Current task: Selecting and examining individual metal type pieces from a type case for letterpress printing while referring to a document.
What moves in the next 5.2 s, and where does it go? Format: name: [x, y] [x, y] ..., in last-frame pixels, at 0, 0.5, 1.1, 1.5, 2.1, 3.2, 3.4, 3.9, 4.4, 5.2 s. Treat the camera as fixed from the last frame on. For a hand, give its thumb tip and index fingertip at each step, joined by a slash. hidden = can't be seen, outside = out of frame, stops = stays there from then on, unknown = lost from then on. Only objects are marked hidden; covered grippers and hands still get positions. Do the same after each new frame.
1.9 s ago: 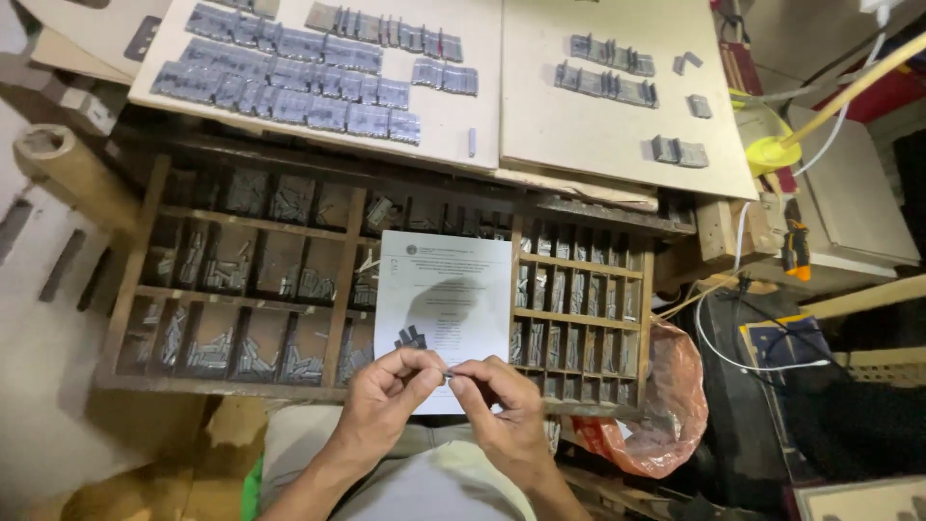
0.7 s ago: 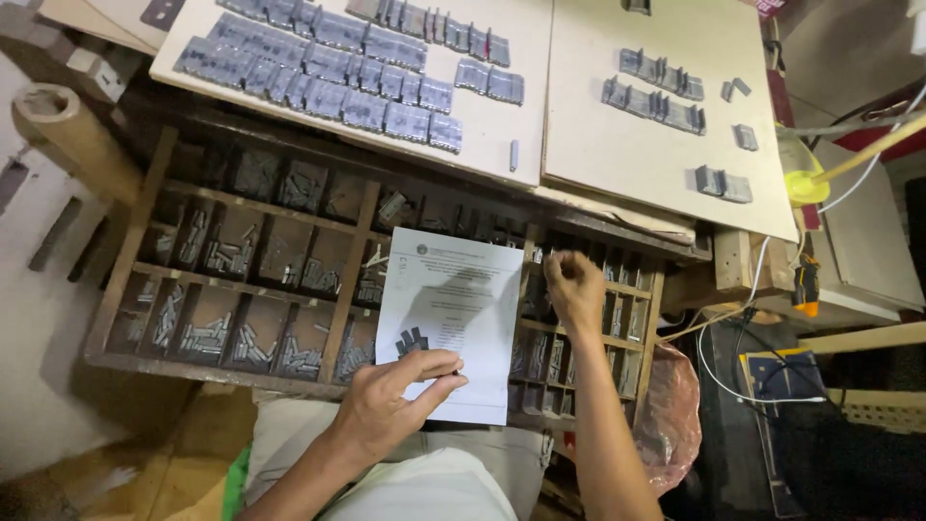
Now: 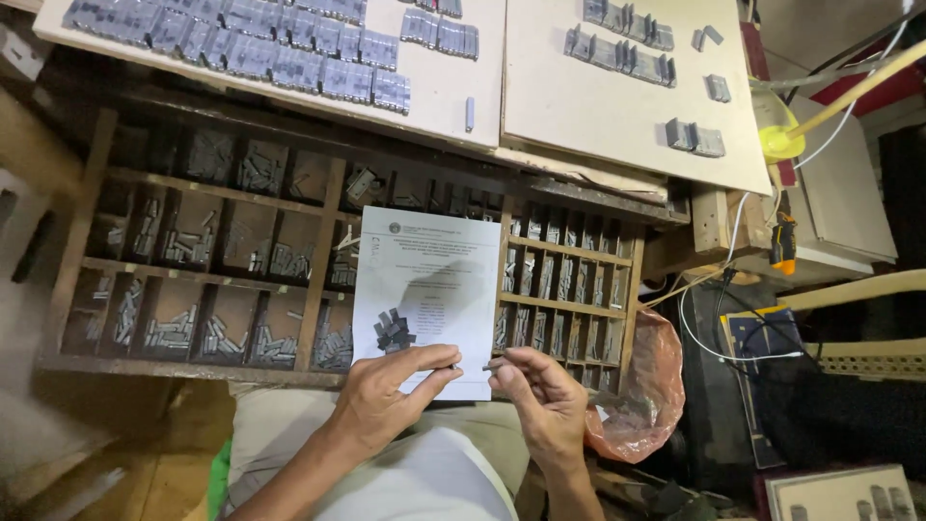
small stack of metal type: [453, 365] hidden hidden hidden hidden hidden hidden [418, 395] stops
metal type piece: [493, 365] [494, 373] [484, 370] [468, 375] [465, 385] [425, 384] [423, 386] [425, 393] hidden hidden
left hand: [457, 380]/[455, 351] [395, 377]/[405, 365] [181, 319]/[191, 309] [249, 352]/[251, 336] [230, 348]/[229, 341] [369, 372]/[383, 376] [381, 376]/[390, 366] [412, 402]/[410, 387] [416, 416]/[414, 371] [421, 414]/[419, 370]
right hand: [504, 373]/[506, 352] [507, 367]/[510, 358] [488, 374]/[491, 365] [476, 379]/[476, 367] [475, 390]/[474, 381] [437, 396]/[433, 383] [433, 396]/[429, 381] [434, 399]/[428, 390] [435, 406]/[425, 391] [435, 409]/[432, 392]

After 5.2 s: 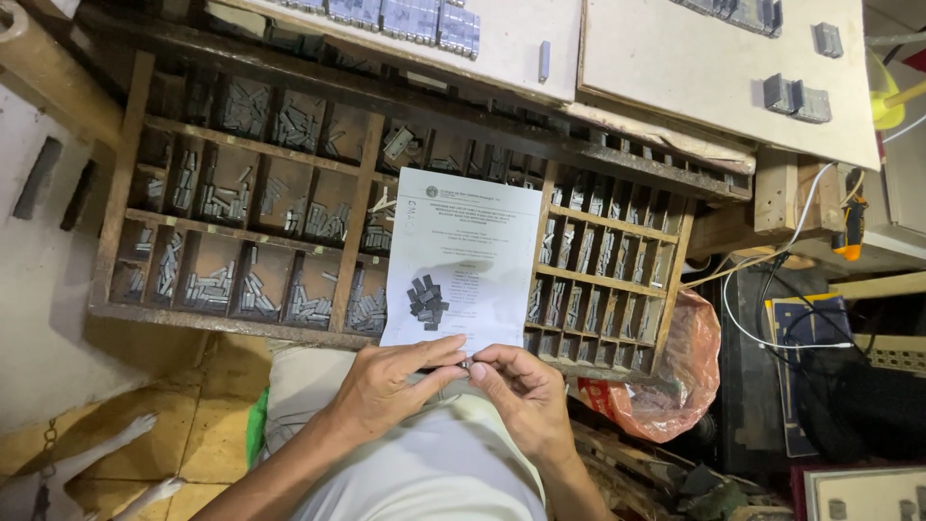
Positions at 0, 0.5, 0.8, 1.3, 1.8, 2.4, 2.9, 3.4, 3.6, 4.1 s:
left hand: [460, 378]/[461, 334] [461, 380]/[464, 338] [461, 377]/[463, 342] [456, 374]/[460, 338] [456, 371]/[461, 347] [217, 243]/[226, 223] [259, 310]/[251, 296] [242, 308]/[243, 312] [235, 304]/[249, 298] [241, 305]/[239, 304]

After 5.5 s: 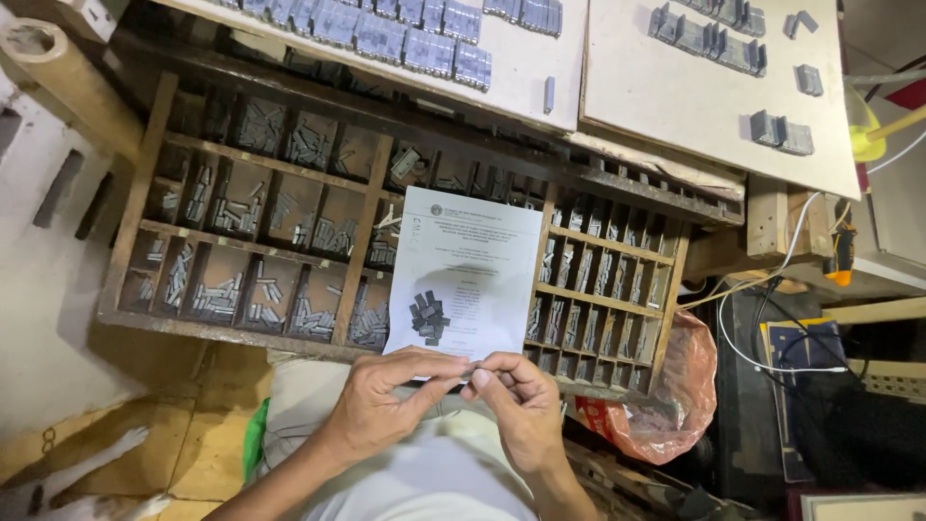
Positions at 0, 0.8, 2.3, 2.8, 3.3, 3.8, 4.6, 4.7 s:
left hand: [456, 386]/[465, 366] [458, 385]/[462, 345] [454, 373]/[462, 352] [446, 378]/[456, 363] [458, 382]/[470, 361] [455, 379]/[480, 358] [479, 412]/[501, 382] [483, 409]/[503, 387]
right hand: [478, 380]/[474, 369] [474, 382]/[465, 370] [504, 376]/[497, 367] [501, 380]/[494, 369] [480, 379]/[469, 372] [553, 352]/[551, 334] [646, 306]/[642, 301] [632, 291]/[634, 287]

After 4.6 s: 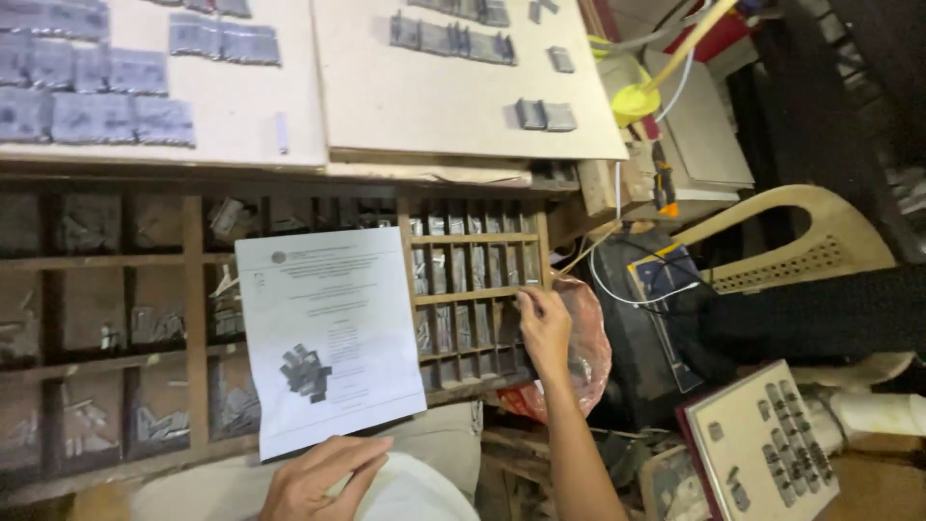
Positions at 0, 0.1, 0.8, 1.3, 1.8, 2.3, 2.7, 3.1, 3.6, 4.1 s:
small stack of metal type: hidden hidden [348, 479] [350, 476] [336, 464] [379, 397] [391, 403] hidden hidden hidden
metal type piece: hidden hidden hidden hidden [485, 303] [412, 383] [408, 399] hidden hidden hidden
left hand: [379, 469]/[393, 430] [382, 465]/[395, 435] [385, 459]/[396, 438] [389, 455]/[397, 435] [375, 437]/[380, 422] [387, 408]/[383, 383] [391, 413]/[392, 386] [383, 424]/[399, 403] [378, 426]/[389, 404] [380, 417]/[383, 398]
right hand: [523, 296]/[519, 291] [508, 285]/[510, 279] [508, 268]/[508, 272] [505, 276]/[501, 264] [490, 298]/[486, 295] [424, 386]/[419, 372] [416, 399]/[409, 396] [426, 411]/[407, 411] [505, 329]/[503, 312] [517, 327]/[515, 318]

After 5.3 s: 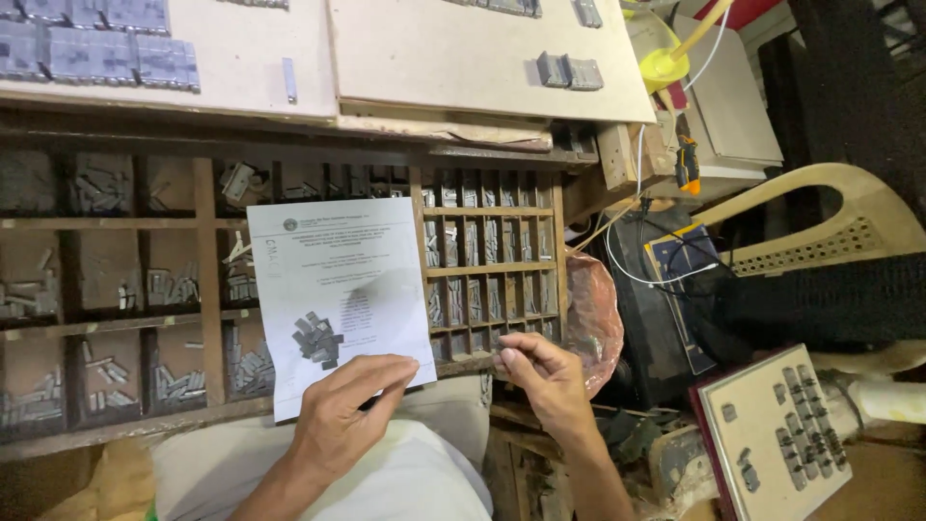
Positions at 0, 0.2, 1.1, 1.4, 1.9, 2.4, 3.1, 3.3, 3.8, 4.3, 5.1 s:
small stack of metal type: [379, 395] [416, 369] [399, 379] [393, 383] [389, 385] [394, 389] [365, 417] [366, 416] [366, 414] [367, 412] [367, 422]
metal type piece: hidden hidden hidden hidden hidden [504, 339] [485, 355] [443, 381] [426, 383] hidden hidden
left hand: [406, 386]/[415, 367] [418, 381]/[420, 355] [389, 395]/[401, 372] [403, 390]/[395, 357] [398, 398]/[389, 353] [404, 400]/[398, 366] [397, 402]/[410, 385] [425, 408]/[434, 377] [412, 398]/[415, 372] [404, 399]/[413, 378] [400, 411]/[414, 385]
right hand: [508, 356]/[498, 342] [502, 363]/[500, 333] [521, 330]/[511, 322] [556, 307]/[543, 280] [557, 297]/[557, 297] [514, 333]/[508, 333] [492, 363]/[491, 355] [452, 388]/[450, 377] [438, 392]/[437, 373] [481, 330]/[478, 321] [445, 261]/[462, 254]

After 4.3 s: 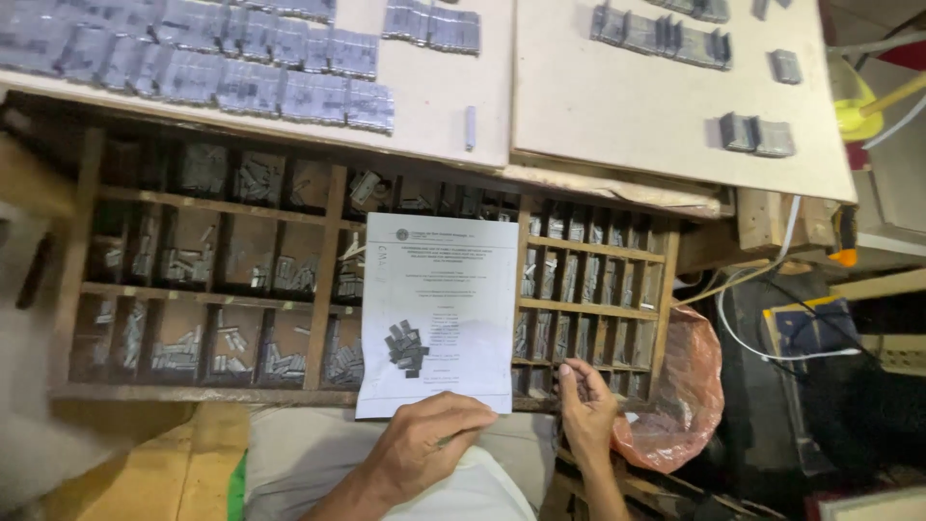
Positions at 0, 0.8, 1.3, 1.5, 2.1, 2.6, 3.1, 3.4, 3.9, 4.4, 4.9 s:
small stack of metal type: [446, 439] [442, 448] [449, 446] [443, 442] [445, 435] [442, 437] [474, 415] [470, 412] [429, 437] [499, 399] [502, 411]
metal type piece: hidden hidden hidden hidden hidden hidden hidden hidden [561, 296] [529, 394] [521, 412]
left hand: [482, 434]/[496, 415] [476, 444]/[495, 421] [486, 442]/[502, 427] [477, 436]/[497, 419] [481, 430]/[496, 411] [479, 427]/[493, 410] [485, 424]/[482, 395] [481, 422]/[477, 392] [475, 422]/[480, 412] [506, 409]/[510, 374] [505, 422]/[512, 385]
right hand: [565, 371]/[563, 361] [539, 291]/[557, 287] [559, 289]/[549, 283] [568, 283]/[556, 277] [565, 291]/[559, 281] [560, 297]/[555, 289] [580, 293]/[567, 290] [583, 283]/[567, 289] [561, 302]/[561, 304] [542, 405]/[544, 379] [531, 419]/[535, 389]

